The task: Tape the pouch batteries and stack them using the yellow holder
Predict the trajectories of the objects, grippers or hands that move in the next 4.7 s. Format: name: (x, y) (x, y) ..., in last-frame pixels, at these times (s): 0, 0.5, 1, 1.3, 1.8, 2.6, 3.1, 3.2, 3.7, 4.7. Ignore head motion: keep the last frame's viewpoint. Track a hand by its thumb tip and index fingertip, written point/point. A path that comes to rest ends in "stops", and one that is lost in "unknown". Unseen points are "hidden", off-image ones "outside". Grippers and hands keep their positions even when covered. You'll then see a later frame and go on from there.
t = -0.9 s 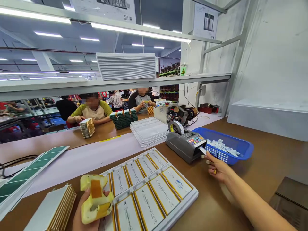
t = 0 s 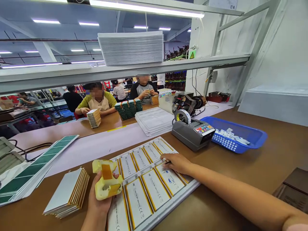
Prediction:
strip of black double-sided tape: hidden hidden (209, 139) (162, 176) (156, 186) (156, 189) stops
strip of black double-sided tape: hidden hidden hidden hidden hidden (210, 140) (177, 149) (151, 191) (136, 199) (137, 204)
black tweezers: (167, 161) (214, 126) (227, 144) (200, 152) (153, 165) (233, 137) (196, 149) (181, 156) (131, 181) hidden
right hand: (165, 161)/(162, 158) (211, 128)/(210, 127) (211, 138)/(214, 143) (166, 176)/(166, 171) (152, 172)/(149, 163) (216, 134)/(215, 135) (183, 149)/(186, 150) (150, 184)/(153, 182) (132, 196)/(131, 182) unknown

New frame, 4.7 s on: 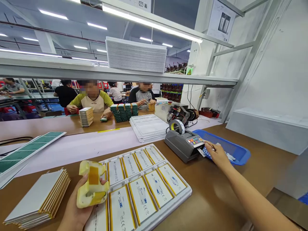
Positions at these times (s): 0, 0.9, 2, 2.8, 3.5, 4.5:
yellow plastic holder: (92, 184) (79, 190) (79, 192) (80, 190) (80, 189) (83, 189)
bunch of white tape backing papers: hidden hidden hidden hidden (117, 214) (128, 208)
black tweezers: hidden (97, 223) (100, 215) (107, 205) (118, 190) (127, 189)
left hand: (93, 177)/(96, 173) (71, 185)/(82, 179) (70, 185)/(80, 180) (71, 184)/(81, 179) (72, 183)/(83, 177) (74, 182)/(85, 177)

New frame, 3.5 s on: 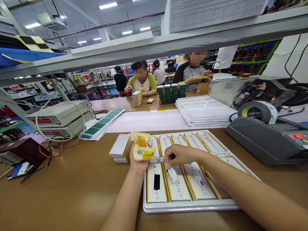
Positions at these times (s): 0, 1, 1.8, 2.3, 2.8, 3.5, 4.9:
bunch of white tape backing papers: (172, 174) (181, 174) (204, 173) (203, 178) (220, 173) (222, 175) (241, 174)
black tweezers: (172, 157) (179, 159) (202, 157) (199, 160) (218, 156) (218, 156) (242, 155)
left hand: (137, 140)/(143, 138) (138, 140)/(145, 139) (140, 139)/(146, 138) (141, 139)/(147, 138) (141, 138)/(146, 137) (142, 138)/(147, 136) (144, 139)/(146, 133)
right hand: (168, 172)/(170, 168) (176, 170)/(178, 167) (197, 165)/(199, 165) (197, 172)/(198, 170) (214, 165)/(216, 164) (216, 168)/(217, 165) (238, 166)/(239, 163)

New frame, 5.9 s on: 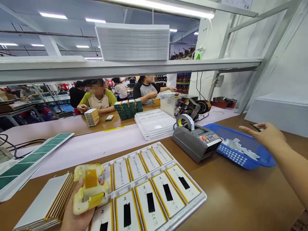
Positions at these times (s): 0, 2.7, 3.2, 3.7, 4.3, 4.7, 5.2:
yellow plastic holder: (90, 188) (92, 195) (93, 196) (99, 196) (107, 190) (105, 194) (107, 202)
white pouch battery with yellow edges: (183, 183) (183, 183) (183, 183) (183, 183) (183, 183) (183, 183) (162, 177)
strip of black double-sided tape: (184, 183) (184, 183) (184, 183) (184, 183) (184, 183) (184, 183) (164, 177)
black tweezers: (256, 128) hidden hidden (184, 167) (187, 170) (188, 171) (156, 177)
left hand: (88, 182)/(92, 172) (84, 189)/(95, 188) (86, 188)/(95, 185) (93, 188)/(103, 183) (103, 183)/(111, 175) (99, 183)/(112, 177) (92, 189)/(111, 185)

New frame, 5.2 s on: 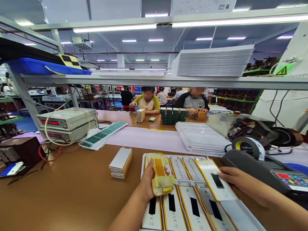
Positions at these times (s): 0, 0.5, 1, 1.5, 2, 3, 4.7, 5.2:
yellow plastic holder: (160, 174) (156, 176) (157, 176) (157, 177) (155, 179) (151, 172) (125, 151) (138, 154)
white pouch battery with yellow edges: (216, 180) (156, 171) (156, 172) (154, 172) (149, 173) hidden hidden hidden
white pouch battery with yellow edges: (207, 160) (207, 160) (207, 160) (207, 170) (161, 160) (153, 166) hidden hidden
strip of black double-sided tape: (217, 181) (158, 171) (158, 170) (157, 171) (154, 171) hidden hidden hidden
black tweezers: (203, 179) (167, 167) (215, 169) hidden hidden (222, 197) hidden hidden
left hand: (151, 160)/(163, 164) (152, 160)/(161, 163) (149, 157)/(160, 160) (147, 157)/(160, 163) (144, 158)/(159, 159) (155, 165)/(158, 159) (129, 160)/(123, 144) (126, 157)/(125, 154)
right hand: (207, 170)/(211, 176) (168, 163)/(172, 169) (219, 166)/(219, 169) (207, 162)/(210, 168) (164, 158)/(164, 161) (224, 192)/(227, 197) unknown

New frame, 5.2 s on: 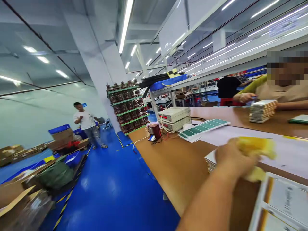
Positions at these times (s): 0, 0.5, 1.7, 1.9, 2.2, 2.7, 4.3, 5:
yellow plastic holder: (255, 153) outside (294, 189) (297, 191) (293, 192) (291, 194) (241, 135) (224, 140)
white pouch battery with yellow edges: hidden outside (294, 181) (297, 184) (295, 184) hidden hidden hidden
white pouch battery with yellow edges: outside outside outside outside outside (293, 179) hidden hidden
strip of black double-sided tape: hidden outside (296, 182) (299, 184) (296, 185) hidden hidden hidden
left hand: (231, 149)/(230, 146) (287, 168)/outside (262, 154)/outside (262, 155)/outside (261, 156)/(305, 174) (260, 156)/outside (259, 132)/(250, 129) (237, 146)/(226, 132)

